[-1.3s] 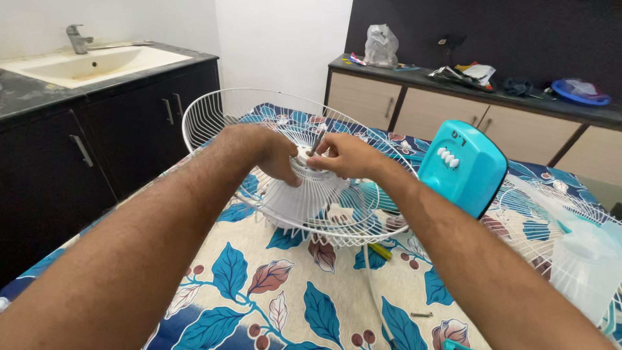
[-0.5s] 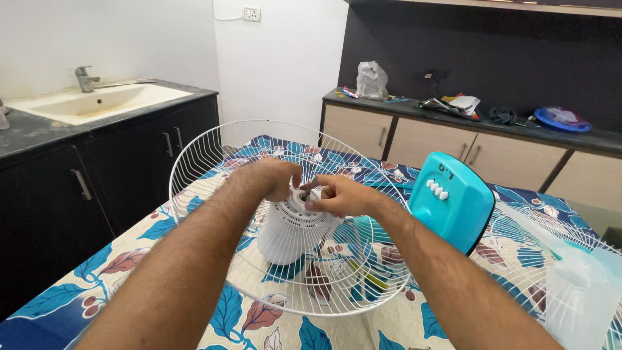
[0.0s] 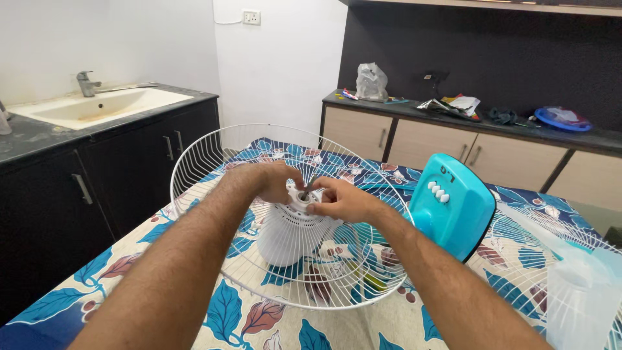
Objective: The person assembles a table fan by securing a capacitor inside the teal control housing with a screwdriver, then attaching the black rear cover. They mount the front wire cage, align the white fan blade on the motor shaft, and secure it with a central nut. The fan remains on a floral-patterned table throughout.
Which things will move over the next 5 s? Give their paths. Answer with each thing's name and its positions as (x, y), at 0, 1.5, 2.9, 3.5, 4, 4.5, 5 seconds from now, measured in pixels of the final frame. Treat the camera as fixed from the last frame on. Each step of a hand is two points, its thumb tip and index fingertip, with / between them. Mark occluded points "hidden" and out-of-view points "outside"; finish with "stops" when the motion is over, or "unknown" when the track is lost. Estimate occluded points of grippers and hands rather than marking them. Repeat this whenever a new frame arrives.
teal table fan body: (418, 220) (425, 224) (418, 236) stops
white wire rear cage: (296, 208) (302, 205) (290, 230) (287, 227) (288, 228) (287, 225) (284, 224)
white plastic locking nut: (303, 197) (309, 195) (298, 223) (295, 222) (296, 221) (293, 219) (291, 218)
left hand: (289, 207)/(297, 184) (297, 205)/(295, 186) (282, 227)/(286, 208) (284, 241)/(288, 206) (281, 232)/(287, 205) (279, 238)/(286, 204) (289, 240)/(283, 201)
right hand: (306, 210)/(309, 193) (299, 208)/(320, 200) (305, 242)/(302, 210) (295, 239)/(309, 212) (303, 237)/(289, 205) (287, 234)/(304, 209) (284, 231)/(292, 202)

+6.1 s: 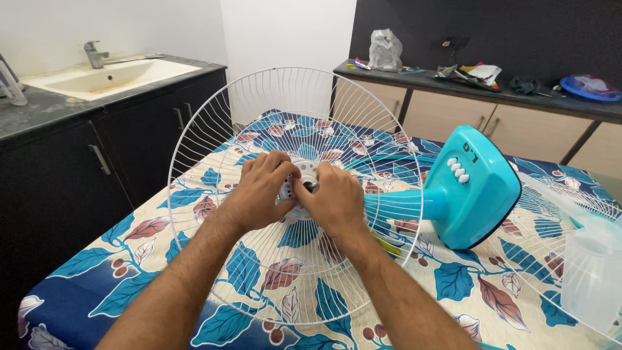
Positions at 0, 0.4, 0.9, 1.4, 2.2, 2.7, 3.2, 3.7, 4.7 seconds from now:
left hand: (291, 206)/(297, 173) (281, 203)/(297, 171) (285, 202)/(289, 164) (286, 208)/(292, 163) (300, 214)/(297, 162) (296, 210)/(297, 166) (308, 201)/(301, 182) (305, 197)/(301, 179) (308, 196)/(304, 179)
right hand: (293, 182)/(316, 184) (303, 207)/(317, 182) (316, 209)/(294, 184) (307, 211)/(288, 185) (294, 199)/(304, 180) (290, 192)/(308, 181) (330, 233)/(331, 224) (568, 137)/(551, 146) (508, 229)/(537, 214)

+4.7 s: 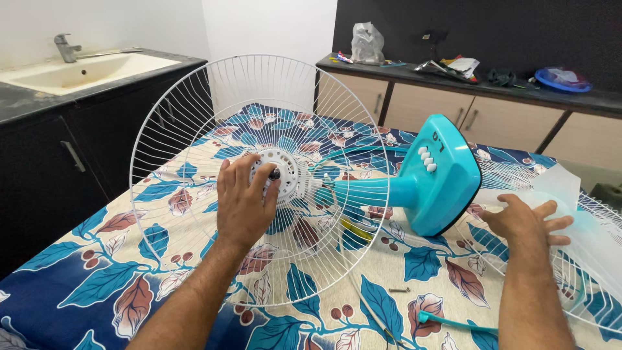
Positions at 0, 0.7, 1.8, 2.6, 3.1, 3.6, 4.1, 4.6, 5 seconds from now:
translucent white fan blade: (558, 212) (559, 209) (258, 173) (273, 174) (275, 171) (275, 167) (269, 161) (267, 163) (274, 168)
left hand: (277, 183)/(272, 167) (277, 184)/(271, 166) (255, 181)/(268, 180) (274, 191)/(276, 179) (277, 187)/(273, 180) (273, 180)/(264, 171) (265, 165)/(257, 165) (275, 177)/(265, 148) (287, 186)/(281, 168)
right hand: (474, 211)/(501, 196) (502, 176)/(508, 171) (281, 274)/(266, 267) (287, 207)/(286, 210) (290, 203)/(288, 209) (282, 210)/(285, 217) (287, 226)/(284, 240) (276, 243)/(279, 246) (272, 256)/(279, 254)

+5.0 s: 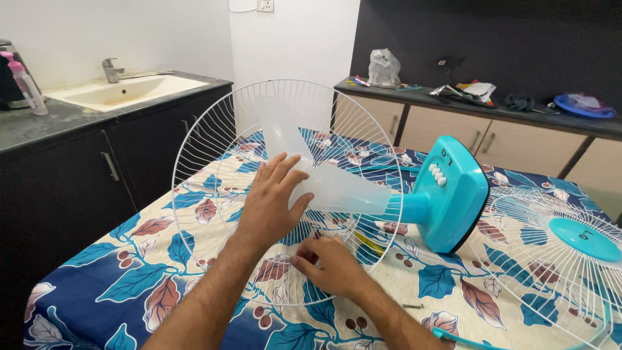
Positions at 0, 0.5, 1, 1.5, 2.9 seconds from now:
left hand: (309, 195)/(305, 179) (311, 194)/(306, 180) (316, 199)/(305, 173) (315, 202)/(302, 173) (305, 199)/(292, 170)
right hand: (292, 261)/(299, 260) (400, 200)/(398, 215) (406, 252)/(407, 260) (384, 249)/(384, 230) (389, 238)/(380, 230)

